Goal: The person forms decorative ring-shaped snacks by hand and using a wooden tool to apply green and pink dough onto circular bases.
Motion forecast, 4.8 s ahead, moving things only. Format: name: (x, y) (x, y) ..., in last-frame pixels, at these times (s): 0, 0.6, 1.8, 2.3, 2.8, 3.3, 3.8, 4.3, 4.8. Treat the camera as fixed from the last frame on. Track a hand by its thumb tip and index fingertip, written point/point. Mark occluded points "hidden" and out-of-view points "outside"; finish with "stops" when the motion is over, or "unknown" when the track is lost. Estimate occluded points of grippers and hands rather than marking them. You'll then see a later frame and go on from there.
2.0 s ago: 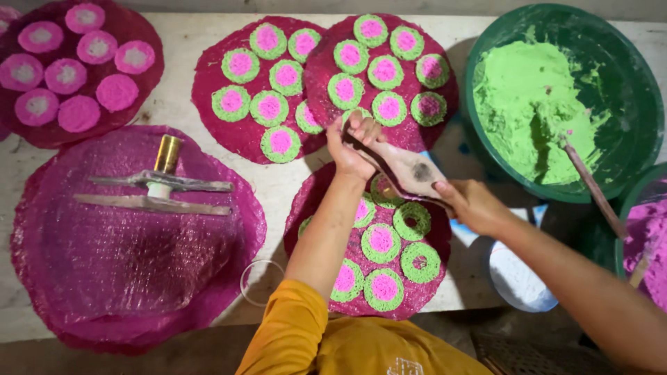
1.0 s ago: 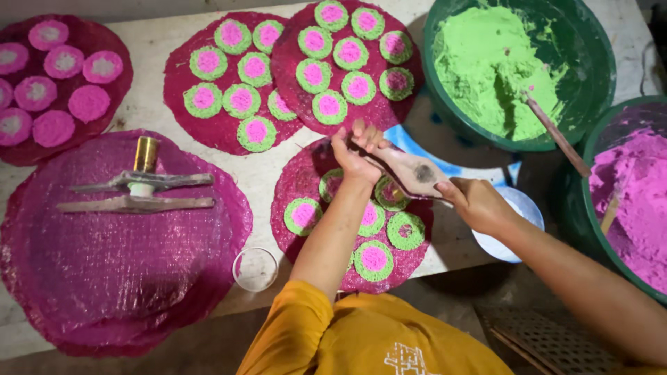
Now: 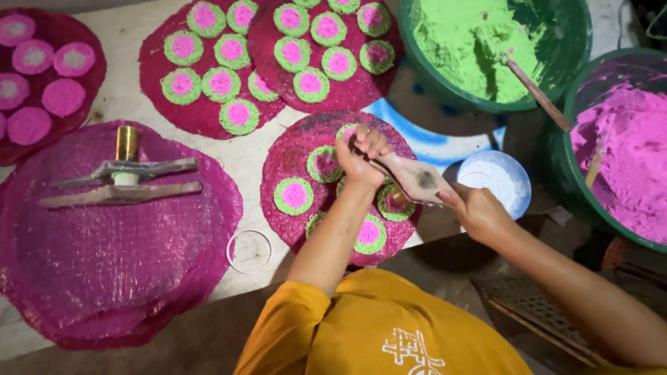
wooden press with pink dough: (415, 181) (94, 287) (124, 266) stops
wooden press with green dough: (125, 179) (125, 179) (125, 179) (125, 179) (125, 179) (123, 180) (121, 179) (236, 141) (379, 191)
dark red mat with green-pink snacks: (341, 190) (341, 190) (358, 204) (347, 194) (277, 176) (258, 168) stops
pink round mesh mat: (117, 229) (117, 229) (117, 229) (117, 229) (117, 229) (117, 229) (117, 229) (80, 235) (27, 275)
stack of magenta mesh mats: (118, 235) (118, 235) (118, 235) (118, 235) (118, 235) (144, 217) (137, 224) (113, 231) (54, 275)
left hand: (344, 127)/(357, 140) outside (283, 182)/(274, 178) (272, 186)/(272, 177) (165, 217)/(152, 206) (56, 265)/(16, 291) (46, 267)/(20, 277) outside outside
right hand: (439, 194)/(445, 202) (435, 181)/(421, 155) (422, 170)/(426, 167) (412, 144)/(416, 141) (307, 106)/(305, 86) (171, 206)/(136, 166) (157, 203)/(138, 156) (252, 204)/(254, 176) (345, 246)/(380, 236)

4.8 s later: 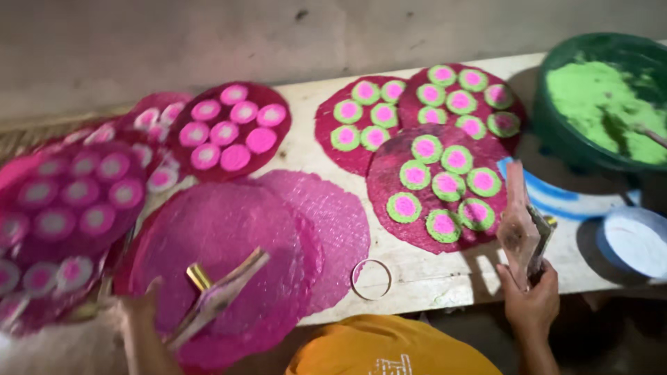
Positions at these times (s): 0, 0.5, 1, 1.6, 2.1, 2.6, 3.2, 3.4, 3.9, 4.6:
wooden press with pink dough: (217, 299) (217, 299) (217, 299) (217, 299) (217, 299) (213, 278) (305, 227) (389, 208) (475, 212) (308, 227)
wooden press with green dough: (521, 229) (539, 231) (554, 227) (554, 227) (554, 227) (554, 227) (554, 227) (554, 227) (554, 227) (581, 226)
dark red mat with green-pink snacks: (440, 187) (440, 187) (446, 185) (343, 153) (321, 142) stops
pink round mesh mat: (219, 260) (211, 258) (211, 258) (211, 258) (211, 258) (211, 236) (436, 221) (463, 231) stops
stack of magenta mesh mats: (217, 273) (224, 259) stops
left hand: (166, 269)/(116, 277) (352, 198)/(346, 183) (384, 169)/(378, 170) (275, 134)/(275, 135) (196, 224)/(171, 208) (221, 300)/(199, 267) (315, 257)/(295, 223) (404, 233)/(381, 199) (483, 239)/(466, 215) (360, 268)/(338, 262)
right hand: (500, 271)/(538, 265) (518, 258)/(564, 240) (500, 186)/(510, 181) (404, 125)/(404, 123) (297, 182)/(296, 171) (256, 194)/(247, 189) (511, 207)/(512, 193) (534, 214)/(539, 193) (531, 253)/(517, 234) (596, 269)/(610, 250)

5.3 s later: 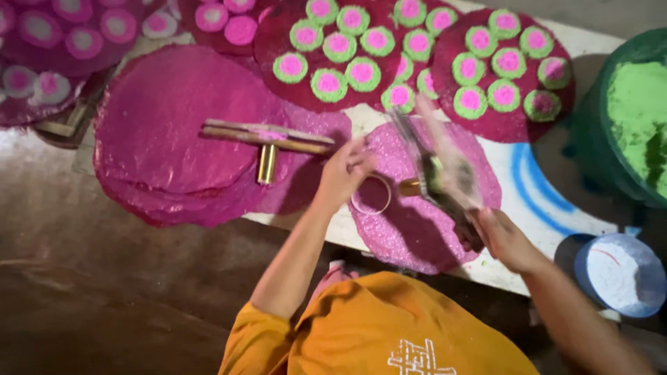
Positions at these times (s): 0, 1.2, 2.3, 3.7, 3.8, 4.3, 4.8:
wooden press with green dough: (443, 175) (387, 164) (530, 184) (468, 223) (520, 217) (414, 204) (404, 215)
white plastic ring: (370, 194) (366, 182) (392, 155) (390, 161) stops
left hand: (369, 159)/(363, 142) (304, 118)/(320, 129) (398, 185)/(385, 124) (576, 282)/(592, 263) (597, 286)/(620, 272) (484, 236)/(471, 226) (475, 243)/(465, 238)
right hand: (480, 206)/(460, 233) (402, 166)/(417, 180) (560, 231)/(508, 238) outside outside outside outside

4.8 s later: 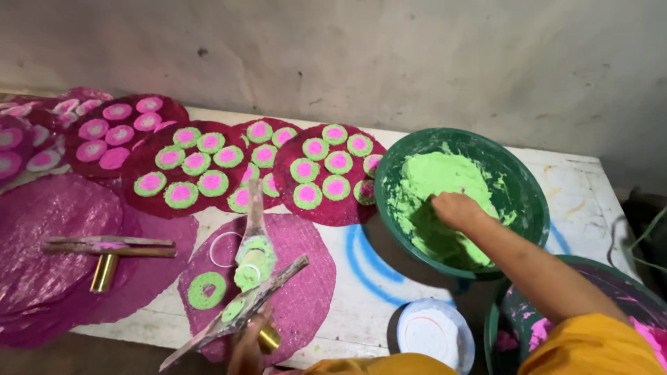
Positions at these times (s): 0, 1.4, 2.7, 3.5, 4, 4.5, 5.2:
wooden press with green dough: (245, 297) (244, 258) (200, 240) (169, 236) (201, 241) (198, 241) (192, 215)
long wooden spatula: hidden (364, 229) (328, 221) (386, 231) (352, 226) (354, 238) (309, 224)
left hand: (268, 311)/(271, 309) (257, 258)/(254, 234) (211, 243)/(213, 218) (194, 240)/(185, 213) (209, 245)/(212, 226) (200, 240)/(198, 217) (202, 222)/(188, 193)
right hand: (443, 207)/(443, 207) (309, 249)/(304, 242) (222, 252)/(223, 241) (258, 246)/(252, 235) (227, 255)/(226, 246) (230, 254)/(228, 243) (264, 249)/(261, 231)

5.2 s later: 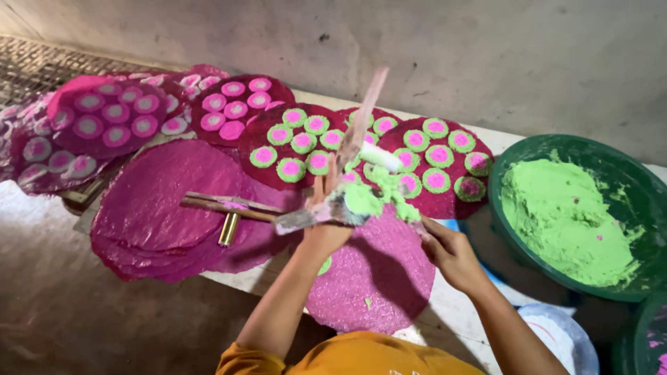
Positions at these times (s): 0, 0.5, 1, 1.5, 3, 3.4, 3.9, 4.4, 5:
wooden press with green dough: (349, 200) (360, 207) (346, 205) (346, 269) (615, 362) outside outside outside outside
pink round mesh mat: (369, 269) (369, 269) (369, 269) (369, 269) (369, 269) (369, 269) (389, 280) (397, 290) (378, 271)
long wooden spatula: (417, 224) (437, 202) (572, 219) (626, 280) stops
left hand: (357, 209)/(349, 178) (372, 223)/(359, 176) (356, 239)/(354, 234) (348, 300)/(358, 276) (366, 305)/(371, 294) (567, 251)/(584, 239) (438, 344)/(437, 314) (618, 258)/(619, 232) (403, 331)/(410, 314)
right hand: (415, 243)/(408, 225) (447, 221)/(439, 199) (544, 219)/(563, 195) (409, 256)/(416, 200) outside/(558, 366) outside outside outside outside

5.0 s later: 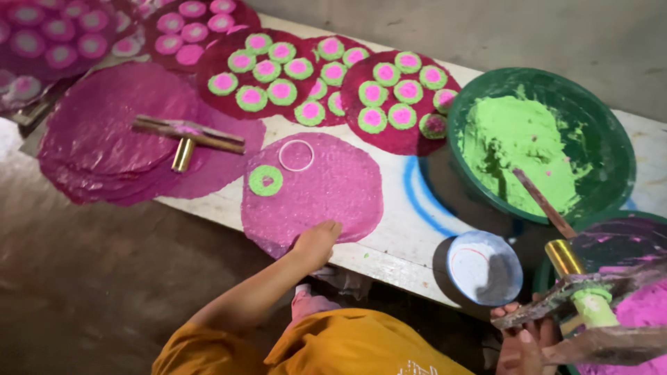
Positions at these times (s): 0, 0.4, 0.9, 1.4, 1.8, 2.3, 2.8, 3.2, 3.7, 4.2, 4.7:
wooden press with green dough: (589, 302) (554, 281) (453, 236) (299, 184) (315, 163) (302, 156) (308, 148) (315, 166) (394, 159) (389, 163) (320, 124)
pink round mesh mat: (312, 194) (360, 196) (356, 190) stops
white plastic ring: (296, 155) (296, 155) (321, 200) (320, 201) (320, 201) (320, 201) (320, 201) (320, 201) (316, 190) (318, 153) (309, 144)
left hand: (332, 246)/(339, 231) (373, 201)/(374, 184) (298, 185)/(296, 177) (242, 112)/(279, 106) (263, 113)/(274, 107) (256, 116)/(268, 119) (269, 100)/(279, 109) (279, 115)/(294, 118) (295, 196)/(315, 150) (314, 161)/(319, 120) (276, 81)/(287, 88)
right hand: (523, 334)/(538, 308) (492, 319)/(510, 285) (399, 277)/(411, 250) (346, 215)/(322, 236) (353, 176)/(351, 200) (324, 163)/(332, 204) (323, 158)/(335, 185) (346, 179)/(352, 209) (415, 176)/(393, 187) (408, 184)/(382, 196) (347, 132)/(355, 166)

